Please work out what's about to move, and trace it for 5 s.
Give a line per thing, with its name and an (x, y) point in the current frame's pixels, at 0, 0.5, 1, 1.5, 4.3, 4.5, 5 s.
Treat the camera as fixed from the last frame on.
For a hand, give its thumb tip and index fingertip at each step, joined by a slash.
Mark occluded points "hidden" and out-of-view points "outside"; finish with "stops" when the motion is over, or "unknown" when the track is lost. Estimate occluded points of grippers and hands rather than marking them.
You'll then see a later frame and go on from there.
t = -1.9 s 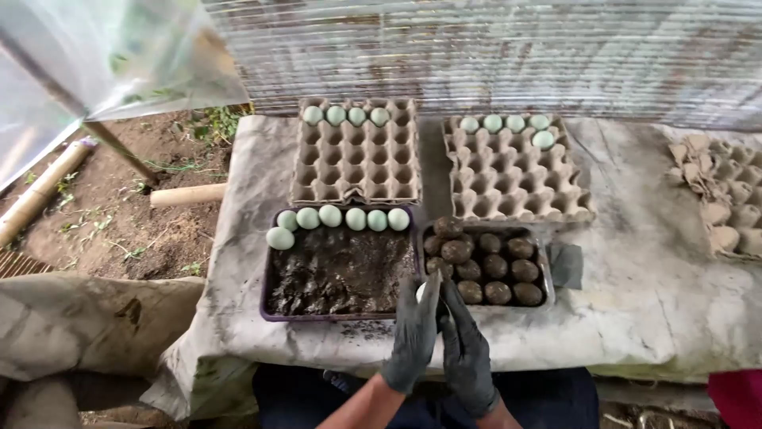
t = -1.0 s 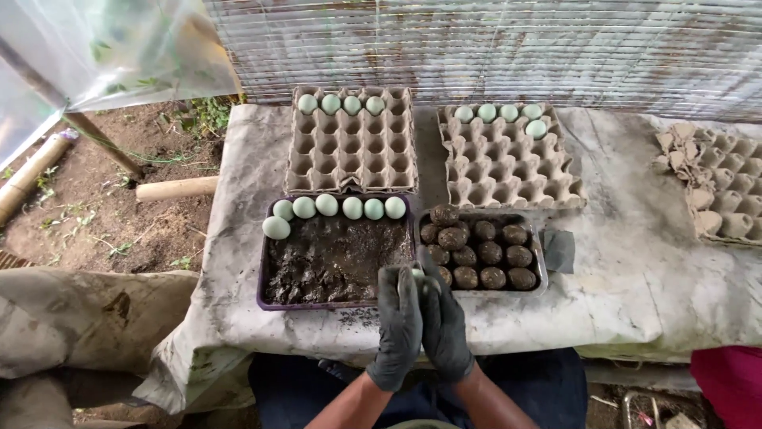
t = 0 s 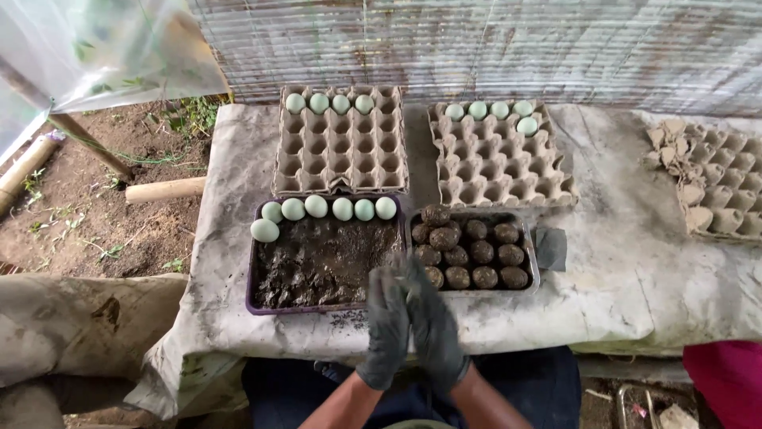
pale green duck egg: (398, 283) (399, 284) hidden hidden (392, 282) (398, 286) (381, 272)
gray sandpaper piece: (407, 282) (401, 271) (387, 274) (392, 284) hidden (403, 262) (403, 289)
left hand: (394, 299)/(396, 268) (382, 271)/(383, 264) (380, 269)/(385, 266) (383, 278)/(361, 242) (370, 259)/(387, 265) (377, 272)/(372, 261) (363, 263)/(366, 256)
right hand: (410, 298)/(403, 265) (408, 293)/(399, 261) (404, 305)/(395, 270) (405, 299)/(393, 265) (430, 301)/(408, 268) (406, 293)/(402, 258) (401, 304)/(402, 268)

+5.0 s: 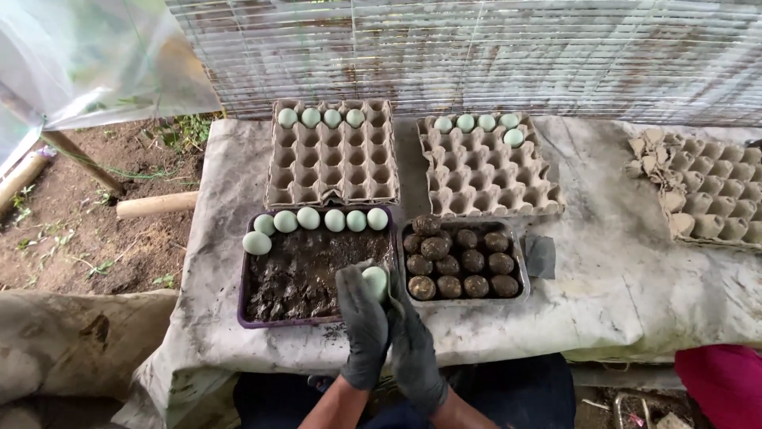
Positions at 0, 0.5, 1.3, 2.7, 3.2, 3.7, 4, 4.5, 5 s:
pale green duck egg: (374, 282) (383, 288) (398, 298) (387, 292) (388, 294) (392, 303) (395, 313) (397, 310) (385, 309)
gray sandpaper piece: (395, 298) (397, 272) (395, 271) (400, 279) (403, 284) (405, 285) (394, 289) (402, 279) (430, 282)
left hand: (356, 273)/(359, 267) (394, 298)/(396, 292) (396, 294)/(391, 288) (360, 280)/(365, 270) (364, 272)/(369, 264) (381, 285)/(380, 275) (382, 293)/(396, 293) (387, 279)/(397, 298) (380, 279)/(394, 290)
right hand: (393, 313)/(394, 278) (416, 287)/(399, 266) (415, 301)/(398, 279) (403, 305)/(397, 276) (407, 310)/(402, 279) (411, 318)/(403, 282) (409, 317)/(392, 281) (418, 302)/(405, 272) (438, 295)/(433, 273)

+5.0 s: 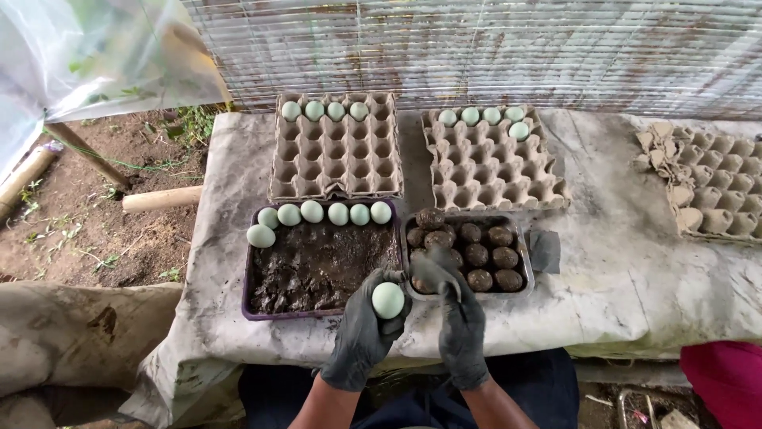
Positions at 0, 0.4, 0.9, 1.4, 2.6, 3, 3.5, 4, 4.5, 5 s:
pale green duck egg: (388, 299) (392, 293) (376, 280) (402, 292) (378, 280) (389, 282) (379, 284) (384, 292) (380, 281) (390, 289)
gray sandpaper piece: (433, 273) (395, 272) (399, 269) (403, 266) (378, 309) (383, 318) (389, 329) hidden hidden hidden
left hand: (383, 269)/(397, 281) (371, 273)/(401, 266) (357, 260)/(380, 253) (382, 274)/(402, 267) (360, 271)/(382, 274) (387, 286)/(373, 259) (358, 269)/(381, 272) (366, 273)/(379, 283) (363, 270)/(381, 279) (371, 279)/(384, 275)
right hand: (441, 286)/(437, 264) (400, 308)/(392, 272) (387, 341)/(386, 294) (408, 301)/(403, 263) (393, 331)/(385, 288) (423, 304)/(414, 294) (387, 331)/(383, 294) (402, 318)/(393, 284) (393, 333)/(386, 290) (403, 307)/(407, 269)

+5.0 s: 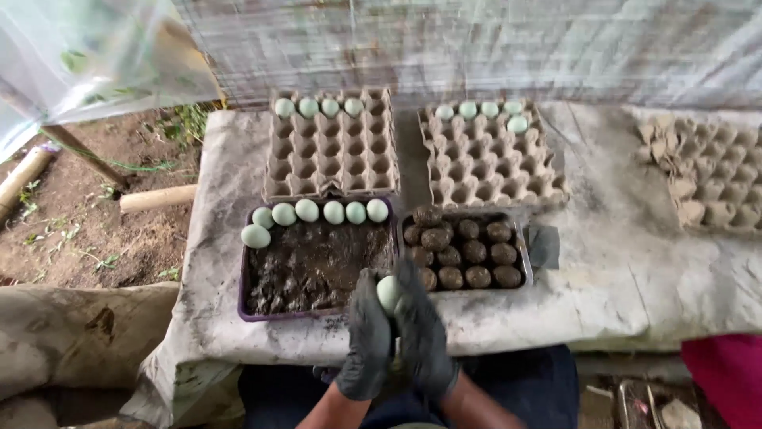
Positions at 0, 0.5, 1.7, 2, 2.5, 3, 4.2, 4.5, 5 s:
pale green duck egg: (388, 293) (385, 285) (387, 285) (380, 283) hidden hidden (387, 293) (380, 289) (368, 282)
gray sandpaper piece: hidden (394, 304) hidden hidden hidden hidden (399, 294) (404, 293) (410, 291)
left hand: (368, 283)/(381, 279) (380, 273)/(390, 277) (380, 267)/(385, 264) (360, 267)/(372, 259) (359, 273)/(386, 275) (378, 278)/(393, 271) (377, 266)/(388, 269) (370, 273)/(383, 267) (349, 262)/(373, 269)
right hand: (400, 313)/(403, 273) (401, 319)/(398, 280) (398, 314)/(404, 276) (396, 316)/(391, 281) (389, 317)/(389, 278) (398, 307)/(396, 270) (404, 306)/(394, 273) (403, 322)/(390, 289) (425, 325)/(419, 304)

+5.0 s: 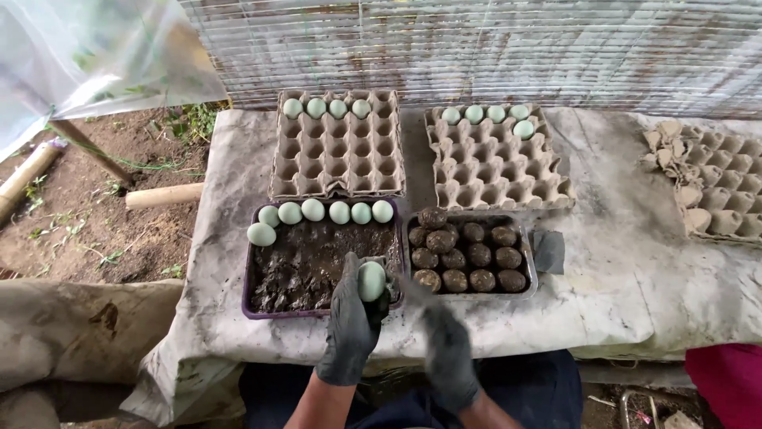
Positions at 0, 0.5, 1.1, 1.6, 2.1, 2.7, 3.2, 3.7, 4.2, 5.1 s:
pale green duck egg: (371, 281) (389, 299) (384, 302) (375, 292) (387, 302) (392, 303) (374, 290) (400, 307) (376, 292) (382, 294)
gray sandpaper piece: (413, 291) (397, 285) (396, 311) (374, 321) (389, 290) (395, 278) (382, 326) (396, 287) (374, 317) (388, 306)
left hand: (353, 260)/(376, 268) (369, 278)/(382, 270) (362, 276)/(389, 283) (366, 292)/(374, 277) (387, 301)/(378, 282) (381, 298)/(378, 276) (368, 291)/(363, 275) (383, 293)/(385, 296) (354, 281)/(377, 279) (360, 275)/(395, 278)
right hand: (427, 325)/(422, 304) (407, 304)/(397, 273) (396, 321)/(388, 292) (384, 336)/(375, 295) (398, 320)/(387, 283) (405, 313)/(393, 278) (389, 333)/(379, 294) (405, 315)/(400, 277) (391, 343)/(378, 302) (402, 326)/(395, 286)

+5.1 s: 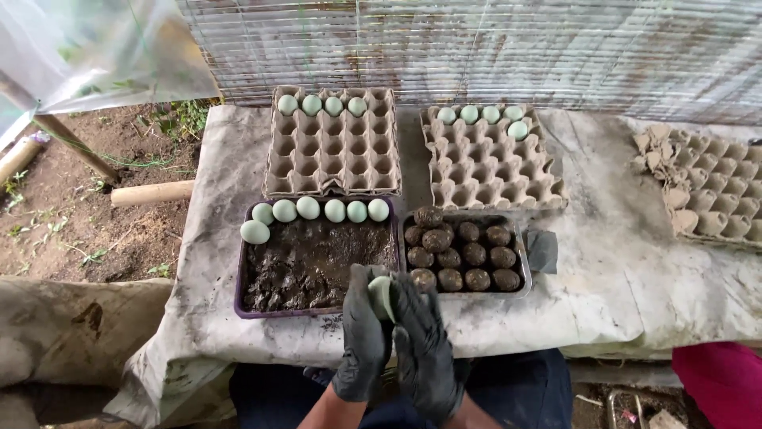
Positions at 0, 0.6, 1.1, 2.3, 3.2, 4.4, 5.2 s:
pale green duck egg: (380, 292) (369, 293) (389, 307) hidden hidden (376, 286) hidden
gray sandpaper piece: (387, 303) (376, 314) (387, 281) hidden (391, 300) (383, 328) (397, 315)
left hand: (357, 272)/(392, 276) (349, 277)/(375, 282) (372, 283)/(386, 283) (363, 283)/(377, 281) (367, 280)/(383, 296) (354, 272)/(359, 262) (380, 294)/(375, 271)
right hand: (401, 323)/(395, 283) (395, 340)/(390, 294) (401, 317)/(392, 277) (389, 332)/(377, 292) (393, 321)/(379, 285) (386, 336)/(379, 293) (400, 322)/(393, 287)

